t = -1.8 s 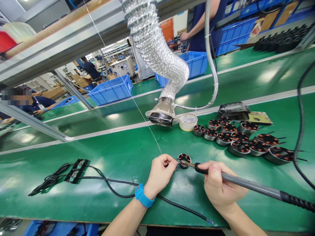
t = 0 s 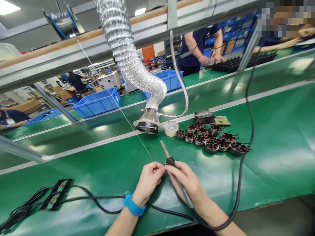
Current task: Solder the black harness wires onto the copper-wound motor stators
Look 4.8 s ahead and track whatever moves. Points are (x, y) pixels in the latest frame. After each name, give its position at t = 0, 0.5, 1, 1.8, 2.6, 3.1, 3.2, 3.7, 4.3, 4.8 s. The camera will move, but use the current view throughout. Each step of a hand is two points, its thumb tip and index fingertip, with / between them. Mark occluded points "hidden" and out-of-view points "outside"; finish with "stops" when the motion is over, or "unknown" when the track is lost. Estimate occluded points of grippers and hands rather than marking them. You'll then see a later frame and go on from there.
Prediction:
soldering iron: (179, 181) (179, 171) (183, 175) (203, 191) (201, 192) (204, 193) (204, 193) (184, 174) (177, 170) (204, 190)
right hand: (174, 174)/(165, 166) (172, 167)/(167, 155) (172, 170)/(171, 157) (188, 179)/(183, 179) (184, 180)/(179, 180) (187, 180)/(182, 180) (187, 181)/(182, 180) (174, 170)/(172, 158) (168, 167)/(166, 152) (190, 178)/(184, 176)

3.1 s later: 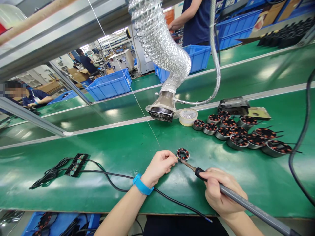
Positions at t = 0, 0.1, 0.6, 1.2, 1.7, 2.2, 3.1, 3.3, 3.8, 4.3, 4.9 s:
soldering iron: (228, 193) (229, 193) (204, 168) (193, 163) (229, 190) (225, 190) (198, 163) (191, 161) (200, 165) stops
copper-wound motor stator: (183, 155) (183, 155) (183, 155) (182, 154) (182, 155) (182, 155) (182, 155) (182, 155) (190, 160) stops
black harness cable: (110, 180) (110, 180) (110, 181) (109, 181) (110, 180) (111, 180) (109, 181) (110, 184) (108, 187) (105, 184) (104, 186)
left hand: (179, 158)/(177, 162) (179, 159)/(177, 162) (178, 157)/(176, 161) (178, 157)/(175, 161) (178, 158)/(175, 162) (178, 158)/(175, 162) (178, 158)/(176, 161) (177, 157)/(175, 160) (172, 151)/(170, 156) (195, 156)/(179, 156) (188, 157)/(176, 160)
right hand: (207, 176)/(200, 173) (208, 176)/(200, 174) (191, 162)/(190, 149) (182, 158)/(183, 142) (210, 174)/(204, 170) (204, 174)/(197, 172) (187, 160)/(187, 143) (183, 158)/(181, 143) (188, 161)/(189, 148) stops

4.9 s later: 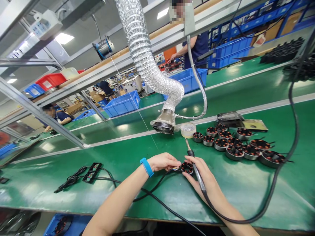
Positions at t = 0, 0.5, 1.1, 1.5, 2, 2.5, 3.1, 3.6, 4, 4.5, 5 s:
soldering iron: (197, 174) (196, 172) (197, 174) (197, 171) (195, 172) (189, 167) (193, 170) stops
left hand: (184, 164)/(176, 169) (187, 167)/(174, 166) (183, 166)/(173, 167) (188, 165)/(179, 168) (183, 164)/(181, 168) (181, 167)/(179, 170) (188, 170)/(179, 171) (183, 170)/(176, 169) (175, 160)/(175, 166) (180, 164)/(175, 168) (181, 163)/(176, 168)
right hand: (186, 170)/(185, 157) (186, 170)/(185, 158) (185, 170)/(185, 158) (184, 168)/(185, 156) (184, 168)/(181, 158) (182, 164)/(176, 157) (187, 166)/(182, 157) stops

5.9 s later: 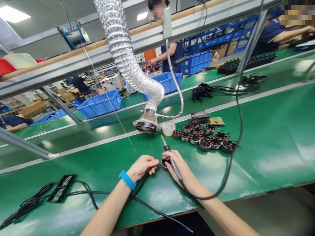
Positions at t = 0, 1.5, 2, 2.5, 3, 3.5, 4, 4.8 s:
soldering iron: (174, 165) hidden (216, 155) (211, 159) (187, 172) (186, 178) stops
copper-wound motor stator: (165, 163) (152, 156) stops
copper-wound motor stator: (205, 145) hidden (174, 178) (174, 178) (173, 177) stops
black harness cable: (94, 201) (98, 208) stops
left hand: (162, 161)/(156, 166) (157, 174)/(163, 177) (163, 171)/(167, 173) (163, 168)/(165, 171) (164, 161)/(165, 164) (166, 161)/(167, 163) (164, 161)/(166, 163) (166, 165)/(165, 173)

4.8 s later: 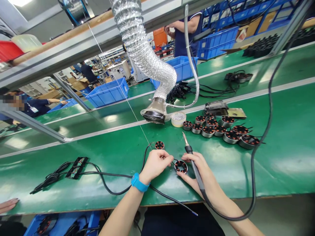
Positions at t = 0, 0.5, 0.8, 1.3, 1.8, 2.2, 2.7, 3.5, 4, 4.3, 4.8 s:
soldering iron: (195, 170) (194, 167) (195, 168) (194, 167) (194, 167) (194, 164) (200, 170) (192, 172) (195, 171) (189, 172) (212, 166)
copper-wound motor stator: (181, 167) (179, 165) (179, 165) (179, 166) (178, 166) (177, 162) stops
black harness cable: (125, 176) (125, 176) (125, 176) (125, 176) (130, 174) (127, 172) (123, 173) (120, 174) (121, 173) (117, 172) (115, 169)
left hand: (174, 157)/(172, 164) (172, 159)/(170, 167) (173, 157)/(174, 165) (175, 162)/(175, 170) (176, 189)/(176, 192) (180, 182)/(182, 181) (178, 168)/(178, 170) (172, 169)/(172, 171) (174, 168)/(173, 173) (172, 162)/(172, 167) (166, 154)/(165, 157)
right hand: (180, 170)/(183, 157) (181, 168)/(180, 156) (181, 168)/(181, 157) (180, 169)/(180, 157) (180, 169)/(180, 158) (181, 166)/(180, 155) (180, 166)/(184, 158) (175, 168)/(178, 162) (179, 165)/(179, 162) (177, 163)/(174, 159) (195, 156)/(188, 155)

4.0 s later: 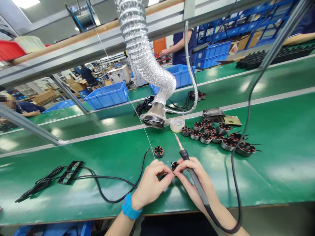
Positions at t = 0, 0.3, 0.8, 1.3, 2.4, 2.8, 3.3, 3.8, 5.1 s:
soldering iron: (195, 178) (189, 179) (211, 173) (208, 175) (210, 173) (208, 173) (211, 174) (211, 174) (176, 168)
copper-wound motor stator: (175, 167) (175, 167) (175, 167) (175, 167) (175, 167) (175, 167) (175, 167) (175, 167) (163, 164)
black harness cable: (121, 180) (117, 178) (114, 176) (114, 175) (115, 175) (115, 176) (115, 175) (115, 175) (114, 177)
left hand: (173, 175)/(173, 180) (171, 168)/(171, 173) (165, 159)/(164, 163) (166, 160)/(165, 164) (166, 160)/(165, 164) (166, 160)/(165, 164) (166, 160)/(165, 164) (166, 160)/(165, 164) (165, 164)/(166, 167)
right hand: (179, 171)/(179, 168) (177, 169)/(174, 166) (194, 163)/(187, 161) (192, 165)/(185, 164) (195, 164)/(187, 164) (192, 164)/(185, 164) (195, 164)/(188, 164) (196, 165)/(188, 164) (171, 163)/(163, 155)

